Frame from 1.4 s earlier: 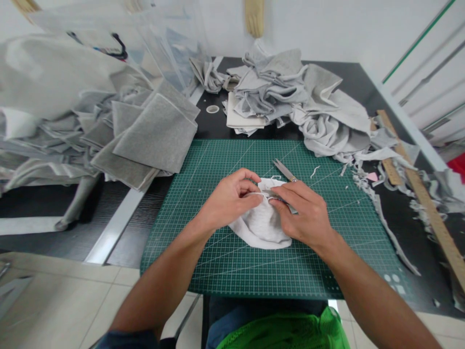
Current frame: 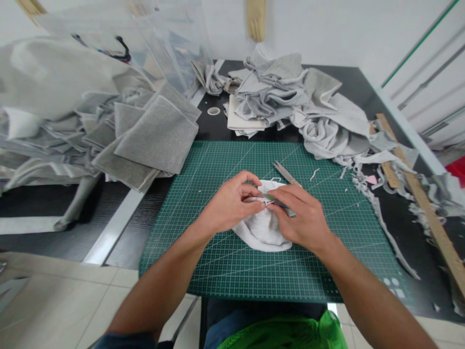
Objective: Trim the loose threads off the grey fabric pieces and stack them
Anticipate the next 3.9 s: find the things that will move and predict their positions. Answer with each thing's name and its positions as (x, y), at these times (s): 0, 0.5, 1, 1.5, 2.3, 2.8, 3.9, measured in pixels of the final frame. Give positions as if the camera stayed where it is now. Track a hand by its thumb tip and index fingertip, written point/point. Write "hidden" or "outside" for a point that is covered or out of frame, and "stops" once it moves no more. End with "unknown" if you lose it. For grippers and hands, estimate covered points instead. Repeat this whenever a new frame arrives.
light grey fabric piece: (264, 224) (261, 219) (264, 214) (261, 216) (263, 217) stops
small dark thread snips: (277, 203) (284, 200) (289, 193) (277, 201) stops
left hand: (268, 206)/(260, 188) (254, 206)/(259, 194) (255, 189)/(256, 195) (253, 189)/(259, 193) (258, 191)/(263, 198) (259, 193)/(265, 200) (263, 196)/(263, 193)
right hand: (273, 205)/(266, 197) (274, 201)/(270, 192) (283, 193)/(279, 181) (272, 206)/(266, 194) stops

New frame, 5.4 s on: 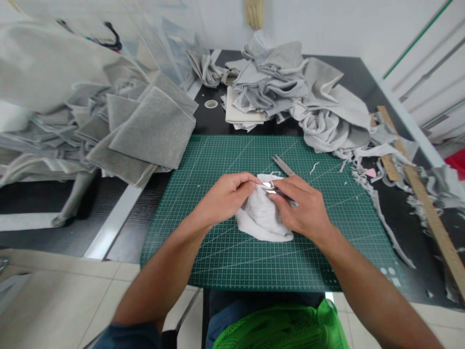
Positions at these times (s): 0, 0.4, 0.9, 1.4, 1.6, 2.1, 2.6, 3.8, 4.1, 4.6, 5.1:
left hand: (256, 186)/(263, 192) (257, 187)/(264, 191) (259, 187)/(266, 192) (259, 188)/(267, 193) (259, 188)/(266, 193) (257, 186)/(264, 191) (257, 187)/(264, 192) (259, 188)/(267, 192) (259, 188)/(266, 193) (261, 190)/(265, 180) (262, 189)/(267, 179)

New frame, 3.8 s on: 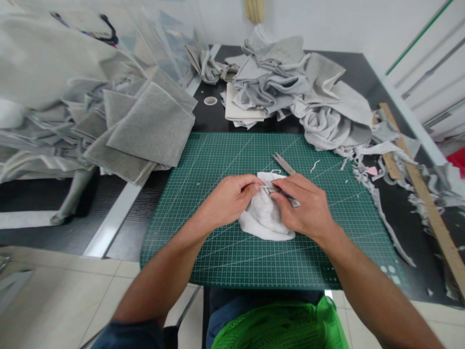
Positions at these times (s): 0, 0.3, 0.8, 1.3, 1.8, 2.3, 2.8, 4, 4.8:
small dark thread snips: (282, 194) (281, 194) (280, 194) (281, 194) (281, 194) (283, 195) (289, 189) (300, 186) (301, 179)
left hand: (260, 186)/(267, 190) (259, 186)/(266, 191) (262, 188)/(266, 178) (262, 187)/(267, 177) (265, 188)/(268, 176) (262, 205)/(268, 178) (249, 196)/(253, 195) (268, 199)/(261, 188) (252, 190)/(257, 177)
right hand: (276, 195)/(271, 187) (275, 195)/(269, 188) (275, 195)/(268, 190) (275, 195)/(268, 191) (275, 195)/(268, 191) (276, 195)/(269, 192) (281, 190)/(274, 186) (284, 183)/(281, 186) (287, 179)/(283, 167)

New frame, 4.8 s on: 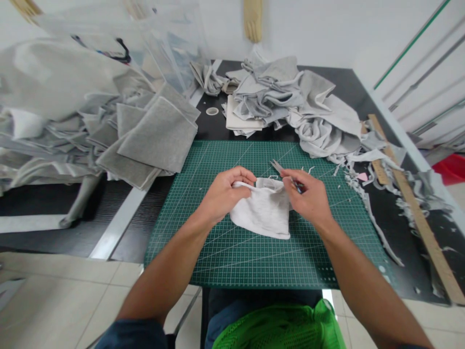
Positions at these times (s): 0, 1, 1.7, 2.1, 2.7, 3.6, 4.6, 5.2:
light grey fabric piece: (262, 207) (259, 203) (250, 206) (245, 206) (245, 202) (257, 199) (266, 192) (272, 188)
small dark thread snips: (296, 184) (298, 182) (288, 189) (267, 194) (314, 168) (291, 174) (302, 173) (310, 172)
left hand: (251, 194)/(256, 183) (253, 189)/(251, 195) (247, 192)/(237, 190) (248, 192)/(240, 190) (245, 191)/(233, 189) (224, 161)/(224, 163) (239, 179)/(243, 180) (241, 159)/(259, 178)
right hand: (283, 184)/(279, 173) (284, 179)/(279, 178) (278, 187)/(272, 183) (263, 196)/(256, 182) (300, 169)/(302, 161) (273, 175)/(279, 181) unknown

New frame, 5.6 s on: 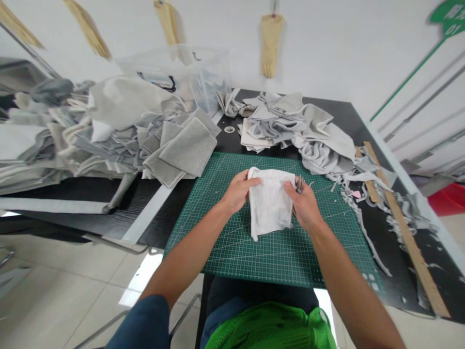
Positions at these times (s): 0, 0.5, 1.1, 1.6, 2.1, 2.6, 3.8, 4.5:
light grey fabric piece: (271, 201) (274, 210) (268, 205) (249, 193) (216, 158) (202, 157) (191, 159) (212, 162)
small dark thread snips: (299, 184) (295, 192) (291, 180) (264, 185) (252, 177) (261, 179) (252, 171) (273, 174)
left hand: (263, 182)/(260, 177) (256, 194)/(266, 178) (247, 178)/(245, 179) (248, 185)/(250, 179) (230, 171)/(232, 168) (211, 167)/(210, 162) (224, 164)/(215, 157) (256, 161)/(251, 162)
right hand: (284, 183)/(283, 181) (286, 194)/(282, 184) (281, 174)/(283, 186) (260, 184)/(259, 186) (249, 177)/(246, 172) (259, 180)/(256, 174) (250, 171)/(248, 166) (274, 177)/(269, 170)

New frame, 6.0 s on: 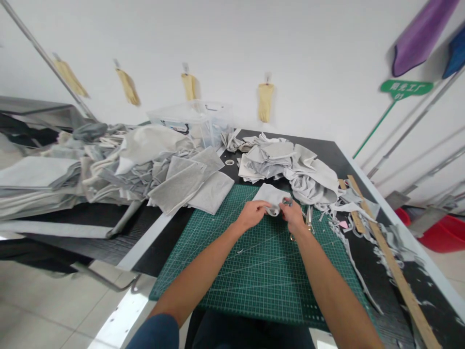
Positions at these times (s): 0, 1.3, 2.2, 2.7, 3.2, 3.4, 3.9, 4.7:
small dark thread snips: (287, 202) (283, 210) (286, 210) (288, 210) (291, 209) (279, 213) (271, 217) (276, 219)
light grey fabric piece: (272, 198) (264, 214) (261, 208) (260, 213) (260, 216) (256, 217) (257, 215) (260, 209)
left hand: (262, 208)/(271, 208) (257, 214)/(257, 196) (248, 212)/(249, 206) (250, 200)/(249, 200) (246, 212)/(247, 208) (251, 212)/(251, 211) (264, 217)/(263, 205) (258, 214)/(258, 195)
right hand: (280, 203)/(283, 199) (277, 208)/(272, 204) (253, 234)/(257, 224) (283, 208)/(280, 211) (286, 207)/(286, 205) (274, 211)/(273, 212) (261, 219)/(265, 218) (266, 217)/(267, 214)

